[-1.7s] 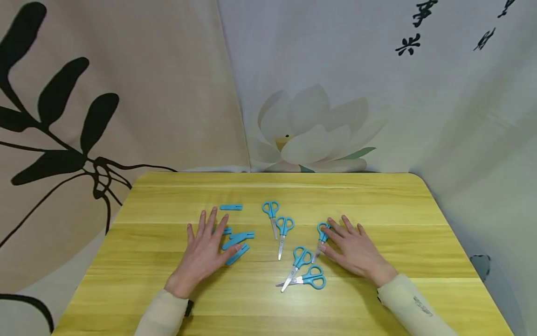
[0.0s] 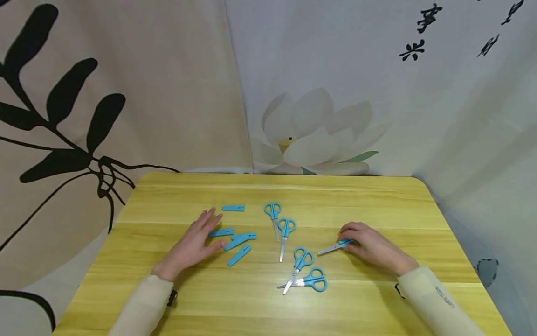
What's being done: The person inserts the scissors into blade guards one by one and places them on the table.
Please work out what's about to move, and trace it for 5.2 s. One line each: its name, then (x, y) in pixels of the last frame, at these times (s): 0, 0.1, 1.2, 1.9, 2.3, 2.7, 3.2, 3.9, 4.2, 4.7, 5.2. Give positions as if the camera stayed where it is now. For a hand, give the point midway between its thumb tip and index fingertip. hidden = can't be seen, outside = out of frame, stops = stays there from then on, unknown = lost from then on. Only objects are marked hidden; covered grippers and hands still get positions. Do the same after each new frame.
blue-handled scissors: (339, 245) (339, 245) (338, 244) (333, 240) (325, 240) (320, 240) (313, 239) (304, 239) stops
blue blade guard: (221, 233) (221, 233) (223, 233) (230, 230) (238, 233) (244, 233) (252, 237) (263, 238) (264, 238) (266, 238) (268, 239)
left hand: (219, 229) (220, 228) (223, 235) (231, 231) (239, 235) (244, 234) (253, 237) (264, 238) (265, 238) stops
right hand: (336, 245) (336, 244) (336, 244) (329, 241) (320, 243) (315, 241) (309, 240) (300, 240) stops

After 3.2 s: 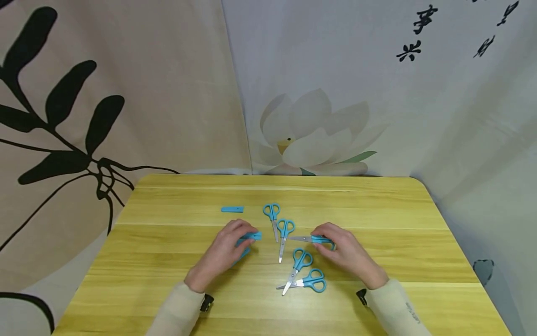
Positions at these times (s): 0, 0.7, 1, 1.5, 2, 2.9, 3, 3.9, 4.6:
blue-handled scissors: (312, 240) (303, 239) (303, 239) (303, 239) (302, 239) (298, 239) (297, 239) (293, 240) (291, 240)
blue blade guard: (250, 237) (262, 238) (263, 238) (265, 238) (267, 239) (270, 238) stops
left hand: (252, 237) (263, 239) (264, 239) (266, 239) (267, 240) (270, 239) stops
right hand: (308, 241) (299, 240) (298, 241) (299, 241) (297, 240) (294, 241) (293, 242) (290, 242) (286, 242)

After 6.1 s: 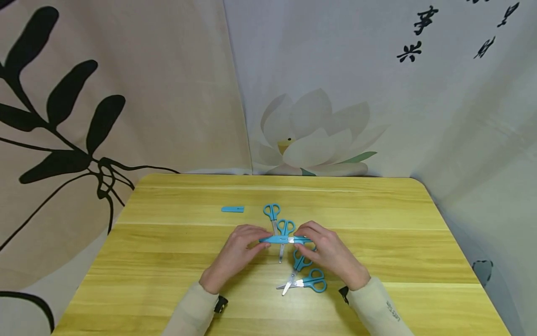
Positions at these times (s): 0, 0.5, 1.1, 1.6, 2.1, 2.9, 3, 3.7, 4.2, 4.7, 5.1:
blue-handled scissors: (294, 240) (292, 240) (290, 242) (288, 242) (289, 241) (290, 241) (290, 241) (290, 241) (292, 243) (295, 242) (306, 236)
blue blade guard: (274, 240) (273, 240) (273, 241) (273, 241) (274, 240) (278, 240) (278, 240) (278, 241) (280, 243) (282, 242) (293, 235)
right hand: (290, 242) (288, 243) (286, 244) (285, 243) (285, 242) (285, 243) (285, 243) (287, 243) (287, 245) (291, 244) (303, 238)

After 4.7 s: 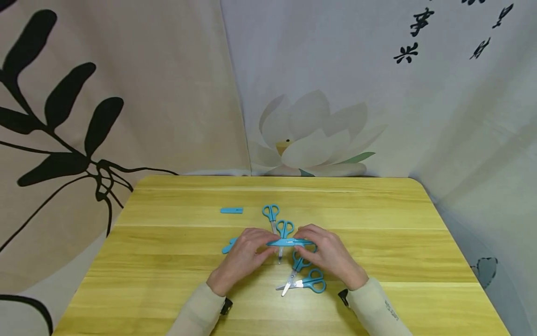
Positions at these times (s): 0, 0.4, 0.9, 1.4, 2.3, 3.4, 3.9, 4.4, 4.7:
blue-handled scissors: (294, 243) (304, 237) (327, 226) (330, 219) stops
blue blade guard: (281, 243) (292, 236) (315, 225) (318, 218) stops
left hand: (275, 244) (268, 237) (242, 232) (234, 231) (224, 229) (225, 236) (226, 238) (231, 242) (236, 249)
right hand: (290, 244) (302, 238) (323, 228) (326, 219) (322, 217) (294, 258) (290, 268) (292, 268) (296, 263)

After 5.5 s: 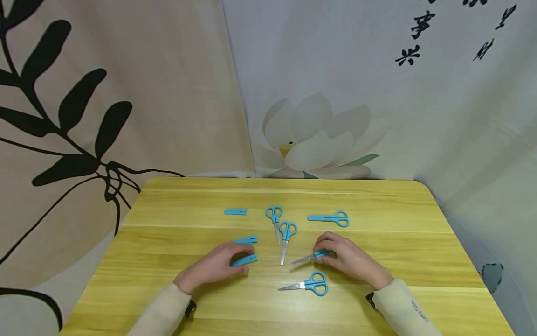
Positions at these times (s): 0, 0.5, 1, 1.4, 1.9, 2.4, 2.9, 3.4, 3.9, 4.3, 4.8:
blue-handled scissors: (314, 257) (315, 256) (317, 254) (317, 252) (315, 248) (312, 247) (308, 247) (304, 248) (303, 248) (301, 246) (299, 246)
blue blade guard: (244, 261) (246, 262) (246, 262) (247, 261) (250, 256) (257, 254) (262, 252) (265, 250) stops
left hand: (247, 259) (248, 264) (248, 263) (248, 262) (251, 258) (258, 255) (263, 253) (266, 252) stops
right hand: (311, 257) (311, 257) (312, 256) (313, 254) (311, 249) (308, 248) (303, 248) (300, 249) (299, 249) (297, 249) (295, 248)

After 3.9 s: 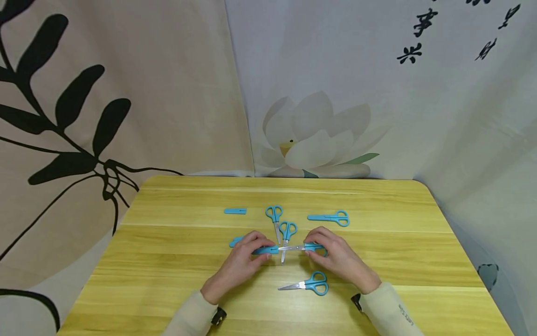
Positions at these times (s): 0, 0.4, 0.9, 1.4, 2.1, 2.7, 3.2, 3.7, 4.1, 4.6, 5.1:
blue-handled scissors: (304, 247) (302, 246) (300, 246) (297, 246) (296, 248) stops
right hand: (300, 249) (298, 248) (295, 248) (290, 248) stops

